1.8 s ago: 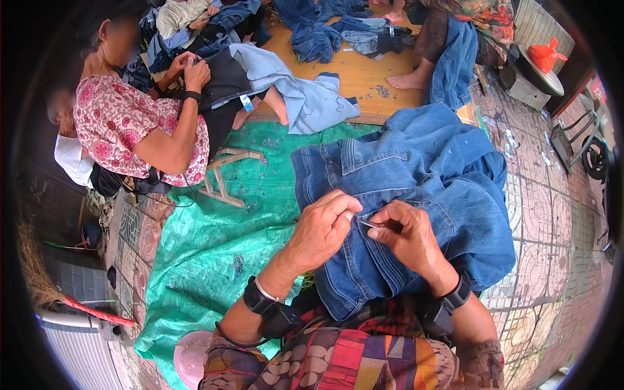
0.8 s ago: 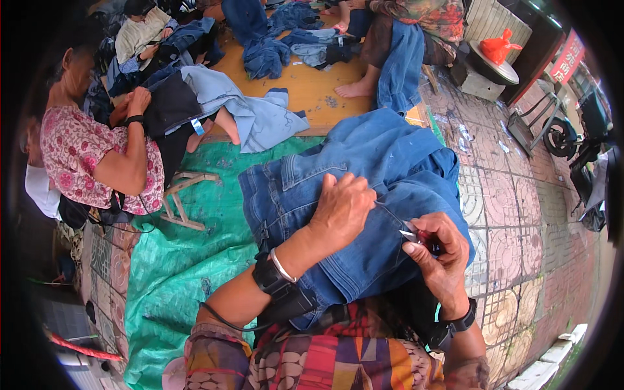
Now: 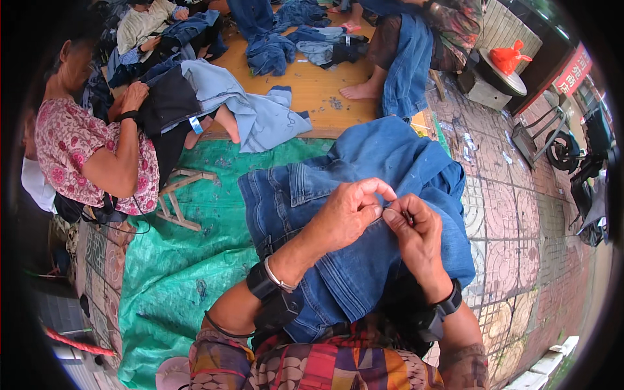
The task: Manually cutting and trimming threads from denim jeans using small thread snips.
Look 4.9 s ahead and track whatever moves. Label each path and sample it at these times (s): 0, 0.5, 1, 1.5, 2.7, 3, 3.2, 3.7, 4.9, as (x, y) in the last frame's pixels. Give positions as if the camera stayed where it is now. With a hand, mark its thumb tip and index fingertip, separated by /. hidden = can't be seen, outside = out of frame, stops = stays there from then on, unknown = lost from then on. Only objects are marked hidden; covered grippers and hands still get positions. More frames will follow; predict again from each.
blue denim jeans: (366, 195) (366, 195) (366, 195) (366, 195) (354, 215) (362, 215) (363, 221) (371, 249) (368, 235)
small metal thread snips: (407, 216) (410, 215) (422, 213) (397, 228) (451, 228) (457, 302) (462, 310) (506, 311) (450, 280)
left hand: (380, 209)/(390, 204) (382, 212)/(385, 212) (385, 218)/(377, 218) (384, 215)/(375, 219) (239, 241)/(241, 244) (254, 226)/(259, 214) (248, 233)/(252, 217) (272, 285)/(278, 270) (310, 284)/(317, 267)
right hand: (387, 213)/(393, 212) (389, 208)/(395, 218) (416, 221)/(420, 213) (398, 239)/(405, 224) (453, 233)/(453, 221) (461, 298)/(460, 288) (467, 306)/(467, 297) (504, 309)/(503, 300) (448, 277)/(443, 268)

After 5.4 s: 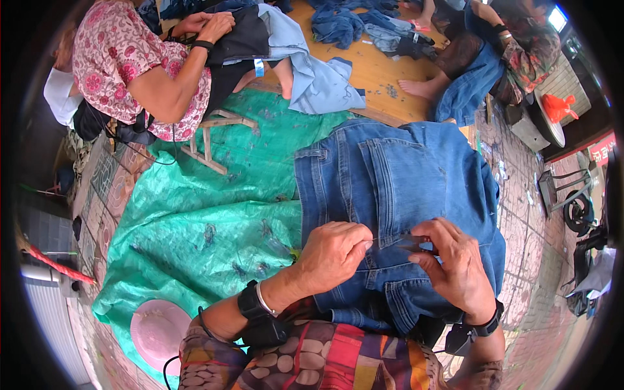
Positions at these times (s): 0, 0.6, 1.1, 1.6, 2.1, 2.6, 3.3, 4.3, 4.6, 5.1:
blue denim jeans: (405, 222) (405, 222) (405, 222) (405, 222) (405, 222) (405, 222) (405, 222) (405, 222) (389, 216) (406, 215)
small metal thread snips: (417, 245) (384, 240) (483, 200) (476, 212) (456, 214) (449, 205) (488, 185) (468, 212) (472, 208) (516, 200)
left hand: (369, 244)/(367, 242) (369, 251)/(371, 248) (268, 171)/(268, 168) (428, 213)/(435, 206) (435, 204)/(437, 202) (433, 202)/(439, 202) (262, 143)/(258, 145) (382, 182)/(374, 133) (317, 190)/(294, 167) (309, 202)/(308, 181)
right hand: (413, 259)/(422, 235) (401, 256)/(404, 250) (479, 211)/(483, 202) (473, 218)/(478, 208) (459, 223)/(462, 214) (452, 213)/(455, 208) (491, 190)/(488, 187) (447, 233)/(452, 193) (454, 215)/(468, 193) (514, 202)/(514, 198)

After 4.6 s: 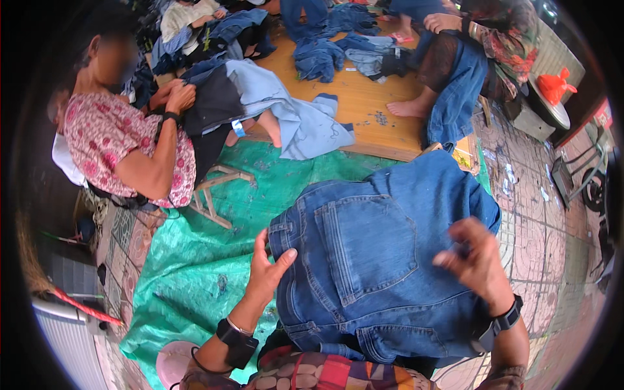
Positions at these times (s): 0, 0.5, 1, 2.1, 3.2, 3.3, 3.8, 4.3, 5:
blue denim jeans: (380, 261) (391, 263) (395, 274) (408, 267) (405, 262) stops
small metal thread snips: (460, 250) (521, 223) hidden (393, 318) (432, 237) (433, 236) (461, 218) (461, 219) (438, 230)
left hand: (296, 250)/(277, 226) (280, 266)/(283, 245) (276, 305)/(269, 281) (407, 227)/(405, 217) (430, 209)/(426, 217) (430, 209)/(426, 216) (420, 215)/(424, 218) (424, 215)/(420, 213) (427, 212)/(420, 215)
right hand: (439, 261)/(457, 232) (519, 226)/(519, 220) (515, 271)/(520, 260) (401, 314)/(397, 293) (434, 246)/(434, 231) (435, 244)/(434, 230) (443, 224)/(441, 228) (460, 225)/(462, 217) (439, 240)/(445, 225)

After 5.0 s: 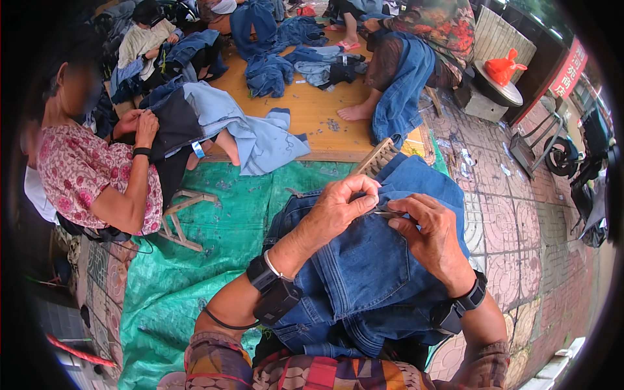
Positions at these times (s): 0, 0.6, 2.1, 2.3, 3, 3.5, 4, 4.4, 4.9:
small metal thread snips: (392, 214) (407, 215) (344, 229) (331, 227) (341, 217) (334, 230) (414, 229) (472, 226) (395, 209)
left hand: (378, 200)/(372, 204) (259, 193)/(262, 196) (314, 217)/(313, 218) (312, 217)/(310, 217) (308, 217)/(307, 219) (239, 254)/(244, 260) (211, 280)/(208, 282) (258, 278)/(266, 289) (287, 293)/(290, 277)
right hand: (395, 224)/(398, 208) (407, 226)/(410, 214) (349, 237)/(349, 223) (341, 234)/(341, 224) (343, 224)/(346, 216) (333, 232)/(331, 225) (496, 211)/(499, 213) (455, 226)/(458, 217) (391, 220)/(386, 211)

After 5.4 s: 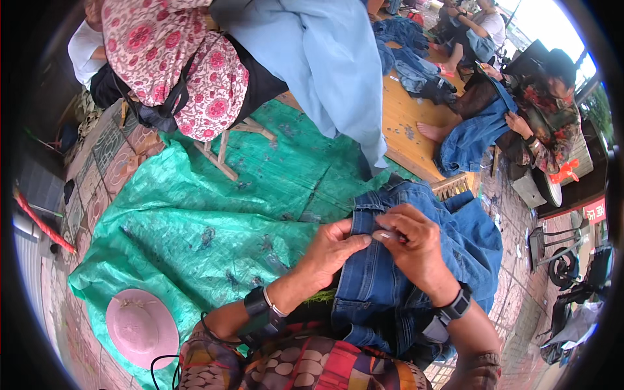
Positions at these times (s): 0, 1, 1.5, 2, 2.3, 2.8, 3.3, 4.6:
blue denim jeans: (414, 268) (411, 267) (411, 266) (419, 267) (429, 268) (427, 276) (428, 269) (434, 273)
small metal thread snips: (392, 235) (401, 238) (398, 235) (434, 208) (465, 211) (463, 244) (444, 246) (405, 244)
left hand: (369, 239)/(375, 230) (373, 243)/(385, 232) (372, 244)/(381, 233) (374, 264)/(377, 257) (382, 284)/(376, 282) (360, 290)/(340, 290) outside (390, 237)/(387, 235)
right hand: (383, 236)/(383, 221) (397, 250)/(402, 231) (393, 244)/(396, 231) (417, 211)/(427, 194) (448, 212)/(460, 202) (452, 242)/(458, 225) (428, 246)/(438, 233) (410, 251)/(415, 243)

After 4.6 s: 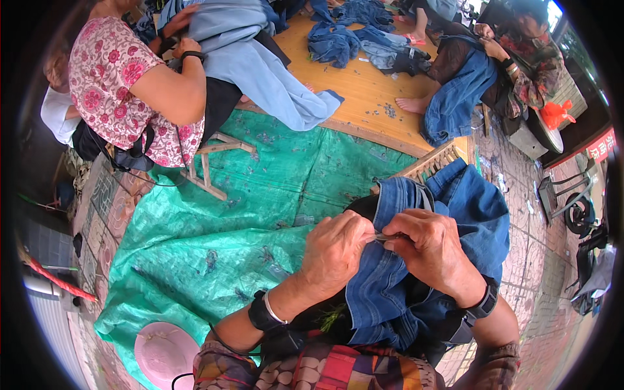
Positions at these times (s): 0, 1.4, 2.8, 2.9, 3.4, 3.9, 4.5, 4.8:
blue denim jeans: (424, 263) (433, 255) (427, 259) (428, 258) (429, 256) (433, 251) stops
small metal thread snips: (386, 237) (384, 294) (418, 224) (419, 225) (422, 233) (384, 292) (416, 259) (406, 251)
left hand: (368, 232)/(363, 232) (372, 230)/(378, 236) (376, 246)/(380, 226) (376, 244)/(382, 228) (383, 240)/(380, 228) (379, 238)/(378, 234) (375, 247)/(377, 243) (376, 245)/(377, 240)
right hand: (393, 243)/(396, 234) (396, 285)/(382, 271) (393, 237)/(399, 229) (394, 235)/(401, 228) (395, 233)/(406, 229) (395, 281)/(390, 262) (397, 255)/(400, 243) (391, 249)/(393, 242)

